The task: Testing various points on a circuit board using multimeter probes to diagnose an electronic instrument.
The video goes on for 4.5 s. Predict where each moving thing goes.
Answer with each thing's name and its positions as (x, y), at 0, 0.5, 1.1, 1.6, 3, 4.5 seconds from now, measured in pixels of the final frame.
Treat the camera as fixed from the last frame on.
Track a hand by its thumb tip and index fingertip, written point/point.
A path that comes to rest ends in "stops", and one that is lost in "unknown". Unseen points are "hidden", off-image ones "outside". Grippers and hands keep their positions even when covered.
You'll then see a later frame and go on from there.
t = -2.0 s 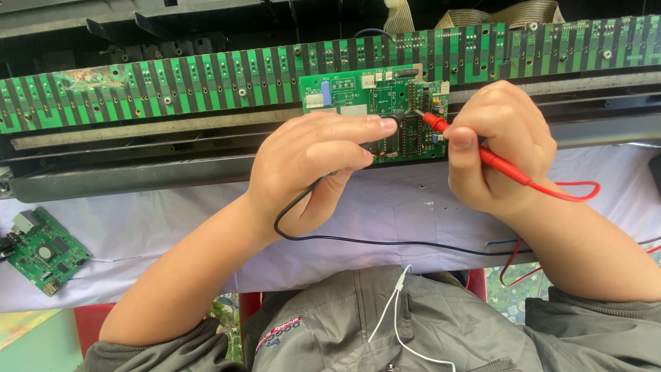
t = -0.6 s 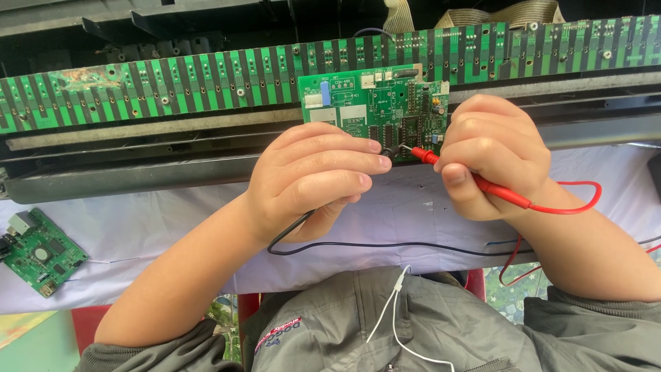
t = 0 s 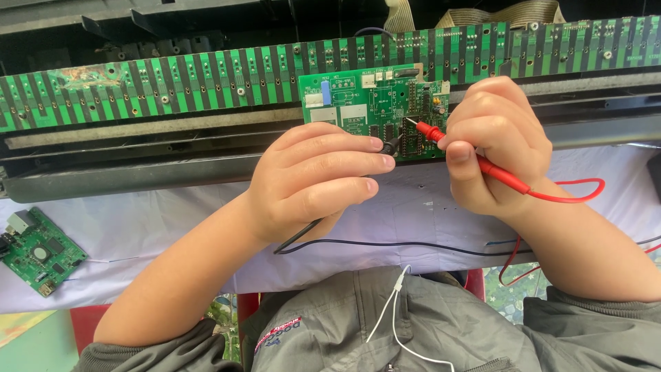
red multimeter probe: (484, 165) (481, 169) (481, 169) (482, 171) (515, 179) (509, 178)
right hand: (459, 144)/(452, 149) (456, 147)/(447, 152) (455, 147)/(448, 152) (456, 149)/(450, 154) (498, 162)/(470, 167) (492, 156)/(467, 158)

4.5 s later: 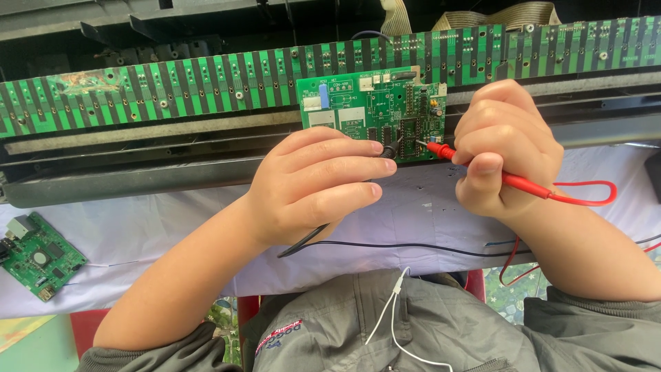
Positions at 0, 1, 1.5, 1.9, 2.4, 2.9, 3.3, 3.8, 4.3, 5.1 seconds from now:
red multimeter probe: (506, 179) (501, 183) (501, 181) (497, 185) (498, 183) (499, 198) (480, 181) (478, 182) (481, 196) (482, 195)
right hand: (488, 157)/(464, 159) (481, 159)/(461, 159) (483, 158)/(465, 153) (475, 163)/(458, 162) (476, 161)/(463, 159) (476, 178)/(465, 181) (454, 172)/(447, 162) (451, 167)/(440, 161) (454, 188)/(441, 178) (457, 186)/(444, 178)

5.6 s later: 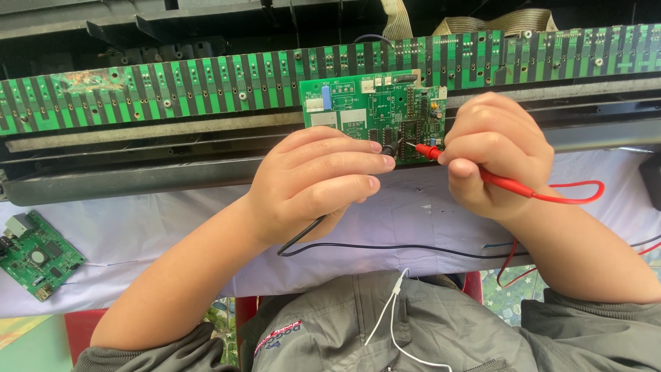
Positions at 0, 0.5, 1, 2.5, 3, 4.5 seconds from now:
red multimeter probe: (485, 176) (485, 166) (486, 168) (500, 191) (501, 192) (499, 185)
right hand: (459, 161)/(448, 160) (464, 156)/(439, 143) (464, 150)/(442, 146) (482, 168)/(459, 173) (483, 173)/(463, 173) (479, 163)/(464, 163)

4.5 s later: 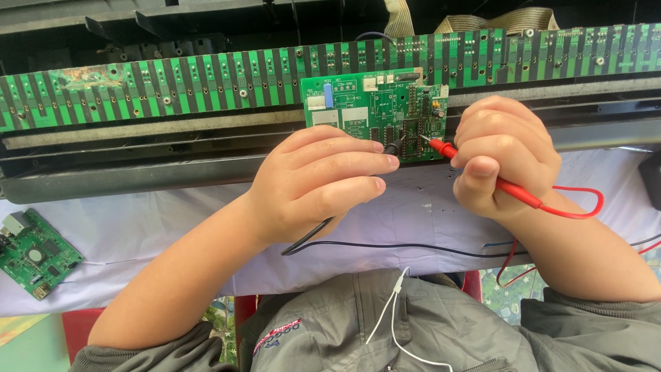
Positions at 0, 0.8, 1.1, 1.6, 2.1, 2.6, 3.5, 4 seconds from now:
red multimeter probe: (501, 184) (494, 181) (493, 181) (496, 189) (497, 202) (486, 184) (480, 178) (487, 190)
right hand: (481, 162)/(465, 162) (473, 160)/(458, 156) (473, 159)/(458, 155) (479, 170)/(462, 166) (475, 190)/(458, 182) (462, 170)/(448, 159) (456, 163)/(437, 150) (463, 185)/(440, 167)

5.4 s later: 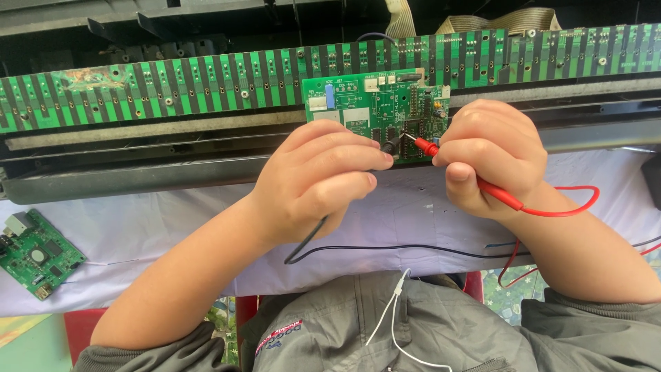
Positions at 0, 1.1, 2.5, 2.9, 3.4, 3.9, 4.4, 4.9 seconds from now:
left hand: (359, 174)/(365, 183) (337, 162)/(353, 168) (346, 161)/(363, 167) stops
right hand: (457, 167)/(443, 161) (456, 162)/(441, 160) (459, 170)/(441, 161) (459, 170)/(441, 161) (460, 172)/(441, 160) (458, 173)/(443, 164) (465, 179)/(448, 173) (465, 172)/(445, 169)

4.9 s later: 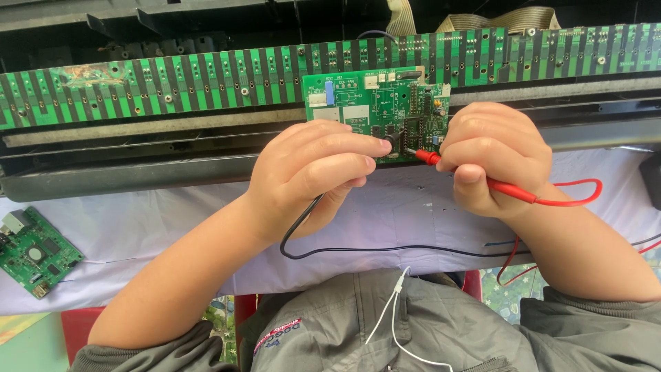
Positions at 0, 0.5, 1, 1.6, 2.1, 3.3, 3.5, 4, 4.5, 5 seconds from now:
red multimeter probe: (492, 184) (490, 167) (491, 178) (502, 181) (511, 181) (489, 185) (487, 191) (491, 200) (492, 181) (493, 194)
black multimeter probe: (388, 138) (388, 138) (389, 139) (389, 139) (387, 157) (373, 177) stops
left hand: (349, 159)/(367, 166) (346, 159)/(367, 165) (348, 160)/(367, 167) (350, 159)/(365, 168) (371, 184)/(378, 187) (363, 178)/(386, 191) (365, 177)/(387, 193) (371, 178)/(385, 192) stops
right hand: (466, 170)/(445, 167) (469, 144)/(446, 146) (467, 154)/(449, 160) (477, 157)/(457, 170) (487, 153)/(469, 170) (470, 162)/(456, 156) (470, 169)/(458, 162) (470, 184)/(460, 174) (474, 156)/(457, 152) (473, 173)/(458, 169)

